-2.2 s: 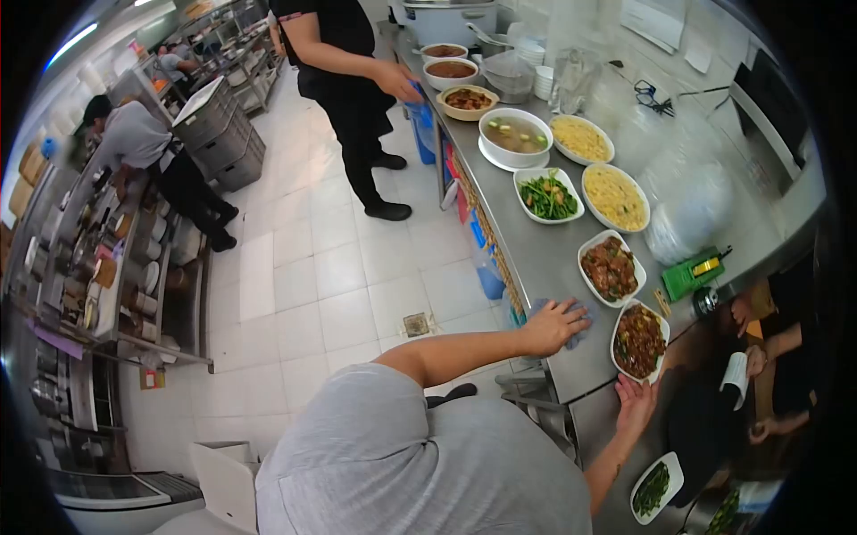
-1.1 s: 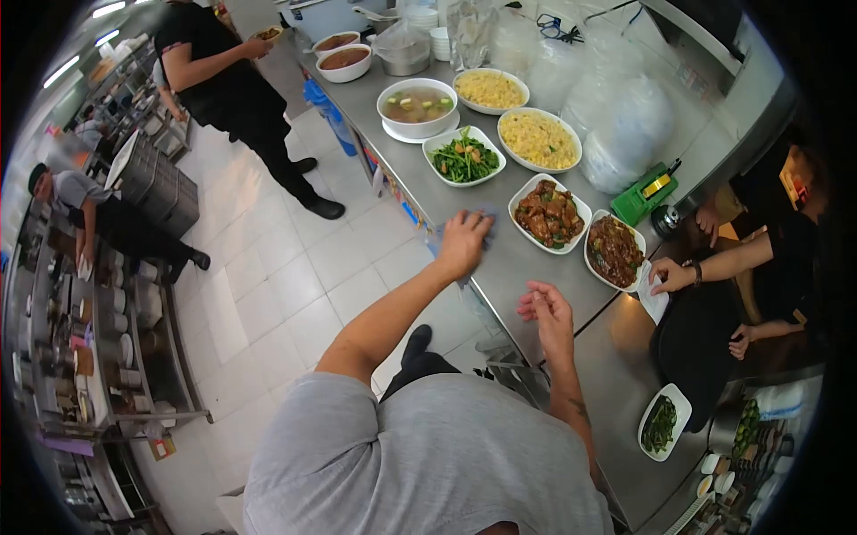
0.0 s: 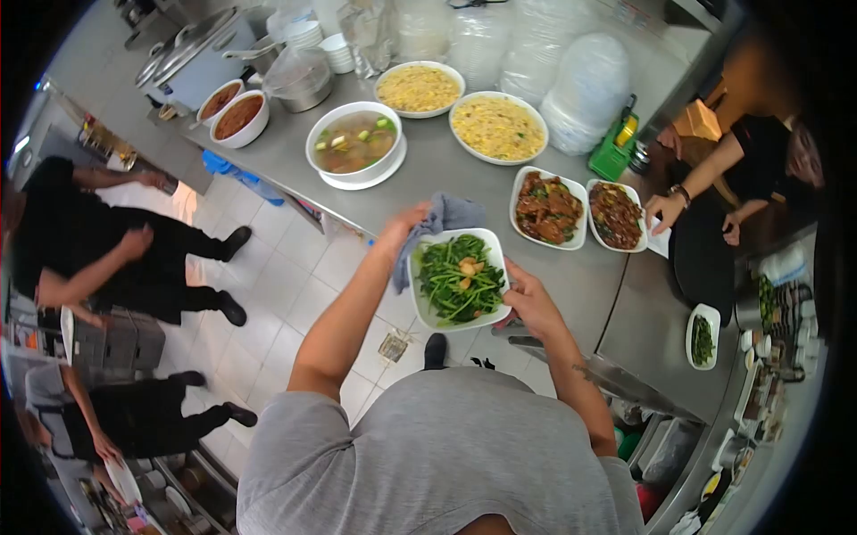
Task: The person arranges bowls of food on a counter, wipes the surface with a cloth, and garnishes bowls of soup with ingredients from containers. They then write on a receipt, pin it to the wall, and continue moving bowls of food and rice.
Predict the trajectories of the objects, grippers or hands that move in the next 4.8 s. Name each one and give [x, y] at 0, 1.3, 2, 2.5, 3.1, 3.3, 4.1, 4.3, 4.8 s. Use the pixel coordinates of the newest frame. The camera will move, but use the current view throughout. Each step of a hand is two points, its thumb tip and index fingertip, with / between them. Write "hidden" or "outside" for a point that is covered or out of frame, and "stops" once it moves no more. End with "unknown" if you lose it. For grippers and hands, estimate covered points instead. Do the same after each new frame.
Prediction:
blue-grey cloth: [443, 222] [472, 231] hidden hidden hidden hidden hidden hidden [307, 147]
white dish of leafy greens with garlic: [459, 278] [609, 292] stops
white bowl of clam soup with underplate: [355, 142] [355, 142] [355, 142] [358, 144] [383, 183] [424, 212] [667, 384] [679, 393] [675, 402]
left hand: [430, 207]/[447, 202] [471, 241]/[488, 218] [305, 135]/[303, 121] [317, 133]/[313, 120] [345, 148]/[346, 145] [382, 160]/[392, 159] [661, 306]/[665, 299] [688, 328]/[684, 319] [677, 350]/[671, 333]
right hand: [504, 299]/[497, 256] [640, 313]/[654, 292] [417, 145]/[430, 153] [384, 150]/[402, 139] [413, 205]/[434, 180] [475, 256]/[503, 227] [682, 440]/[695, 413] [685, 441]/[697, 421] [683, 441]/[696, 420]

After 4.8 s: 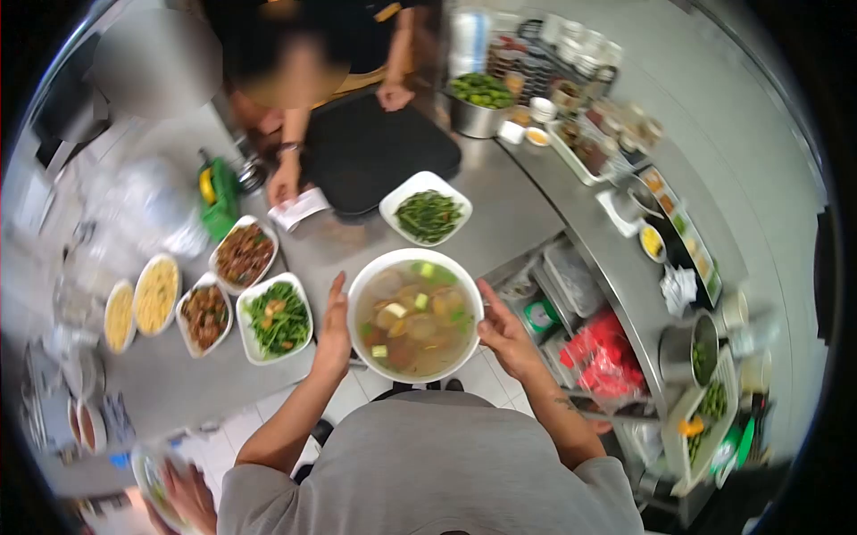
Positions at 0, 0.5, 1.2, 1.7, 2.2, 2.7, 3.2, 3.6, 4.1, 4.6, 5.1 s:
white bowl of clam soup with underplate: [415, 316] [398, 312] [368, 268] [366, 243] stops
white dish of dark green vegetables: [426, 210] [426, 210] [426, 210] [426, 210] [426, 210] [455, 193] [483, 186] stops
left hand: [339, 295]/[343, 278] [328, 324]/[327, 310] [310, 293]/[313, 284] [308, 257]/[312, 251] [294, 164]/[303, 167] [290, 193]/[303, 194] [252, 272]/[258, 268] [240, 377]/[247, 387] [159, 434]/[166, 429] [106, 400]/[111, 392] [212, 260]/[214, 256]
right hand: [477, 326]/[481, 285] [452, 293]/[439, 269] [422, 241]/[410, 230] [425, 228]/[414, 218] [466, 178]/[464, 177] [488, 186]/[483, 183] [516, 183]/[515, 172] [418, 313]/[412, 314] [299, 382]/[293, 384] [338, 346]/[337, 352] [405, 271]/[404, 264]

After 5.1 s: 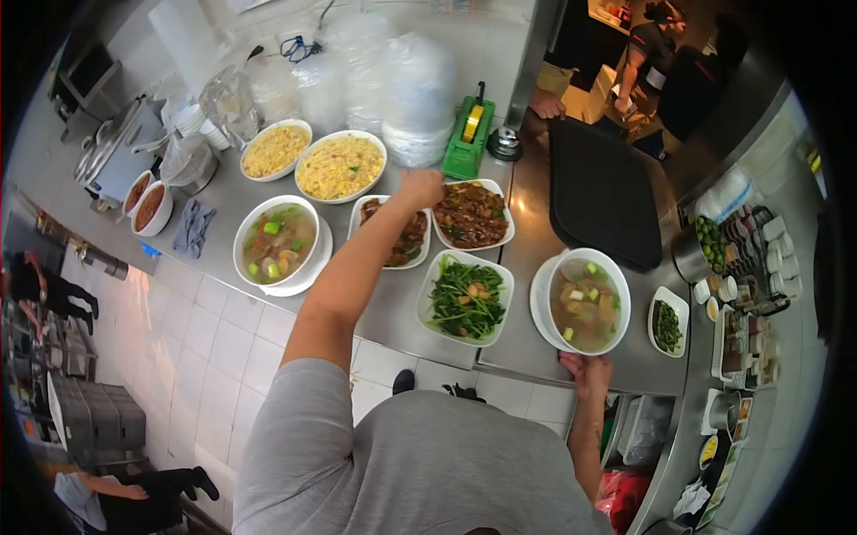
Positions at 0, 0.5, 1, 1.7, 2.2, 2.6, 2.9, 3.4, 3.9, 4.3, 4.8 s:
white bowl of clam soup with underplate: [585, 302] [589, 278] [587, 262] [586, 254] stops
white bowl of clam soup with underplate: [279, 243] [279, 243] [279, 243] [292, 243] [292, 261] [303, 321] [400, 385] [578, 374] [617, 341] [637, 319] [639, 302]
left hand: [435, 189]/[436, 186] [428, 188]/[429, 177] [292, 225]/[293, 219] [233, 213]/[255, 216] [238, 238]/[248, 231] [244, 298]/[258, 285] [333, 368]/[349, 345] [560, 345]/[561, 336] [616, 304]/[614, 310] [632, 292]/[632, 295] [630, 290]/[624, 289]
right hand: [588, 347]/[587, 338] [602, 316]/[601, 311] [600, 304]/[600, 296] [338, 270]/[343, 262] [316, 261]/[331, 246] [356, 325]/[366, 299] [488, 412]/[488, 372] [636, 409]/[635, 389] [660, 372]/[655, 360] [679, 344]/[670, 341] [681, 324]/[671, 325]

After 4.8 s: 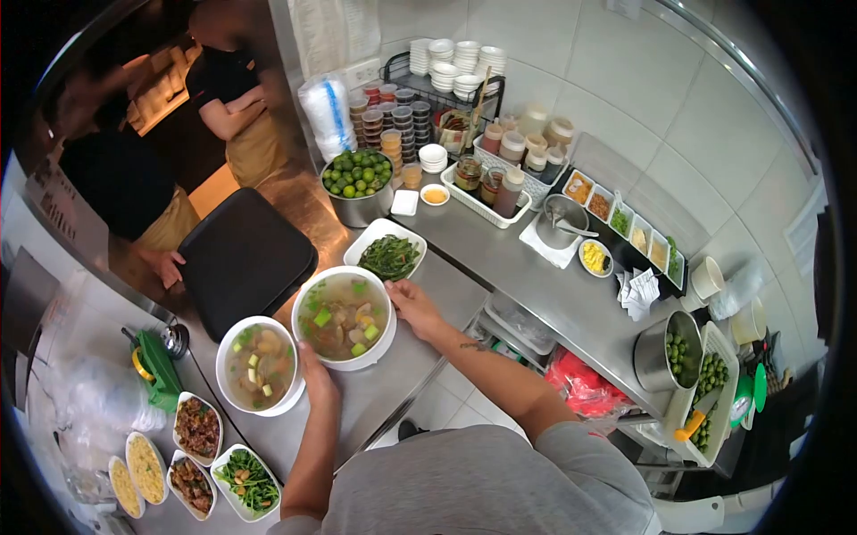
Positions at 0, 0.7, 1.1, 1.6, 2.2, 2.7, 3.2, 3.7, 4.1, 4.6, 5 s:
left hand: [304, 345]/[315, 334] [368, 526]/[365, 523] outside outside outside outside outside outside outside outside outside
right hand: [387, 284]/[385, 293] [374, 465]/[376, 464] outside outside outside outside outside outside outside outside outside

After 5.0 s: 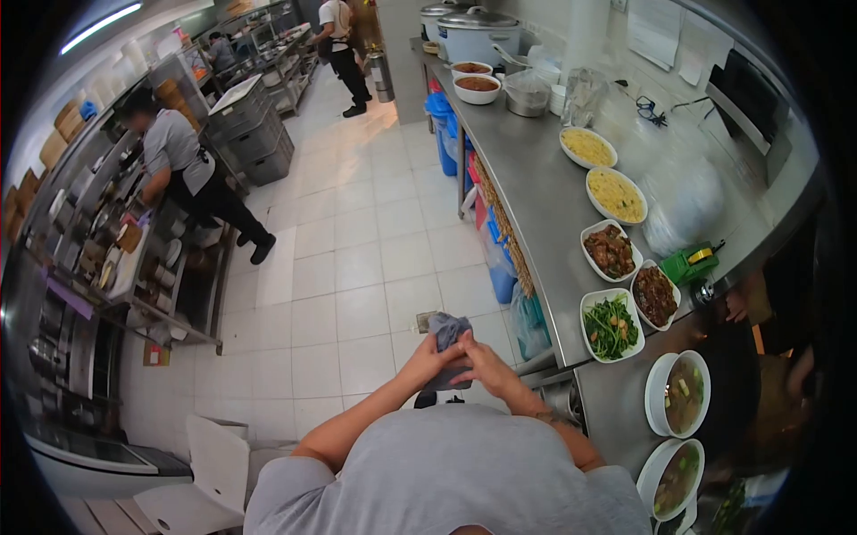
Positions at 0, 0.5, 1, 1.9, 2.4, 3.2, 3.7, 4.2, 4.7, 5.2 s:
blue-grey cloth: [449, 348] [456, 334] [543, 252] [567, 342] [636, 420] [624, 386] [604, 387] stops
left hand: [460, 344]/[453, 333] [427, 335]/[428, 333] [374, 390]/[370, 389] [518, 364]/[515, 365] [636, 478]/[670, 489] [567, 448]/[576, 445] [437, 379]/[437, 378] [332, 373]/[326, 376] [273, 381]/[275, 387] [243, 282]/[247, 290]
right hand: [469, 332]/[448, 349] [466, 317]/[463, 309] [539, 253]/[562, 238] [556, 371]/[562, 344] [602, 421]/[624, 413] [602, 385]/[629, 375] [627, 375]/[640, 368] [300, 286]/[297, 291] [208, 190]/[211, 192] [233, 110]/[232, 113]

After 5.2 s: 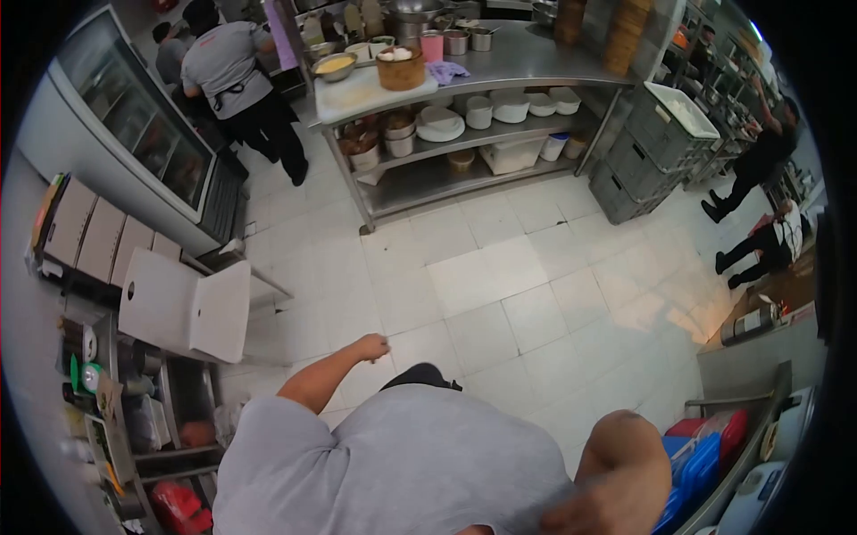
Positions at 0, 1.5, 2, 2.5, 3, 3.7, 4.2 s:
empty square white dish: hidden hidden [594, 113] [525, 129] [425, 285] [261, 534] outside
left hand: [388, 349]/[382, 356] [536, 116]/[534, 121] [538, 114]/[535, 117] [531, 142]/[518, 146] [454, 302]/[439, 319] outside outside
right hand: outside [582, 107]/[583, 109] [603, 114]/[603, 112] [540, 128]/[533, 127] [441, 258]/[421, 260] [254, 519]/[250, 514] outside

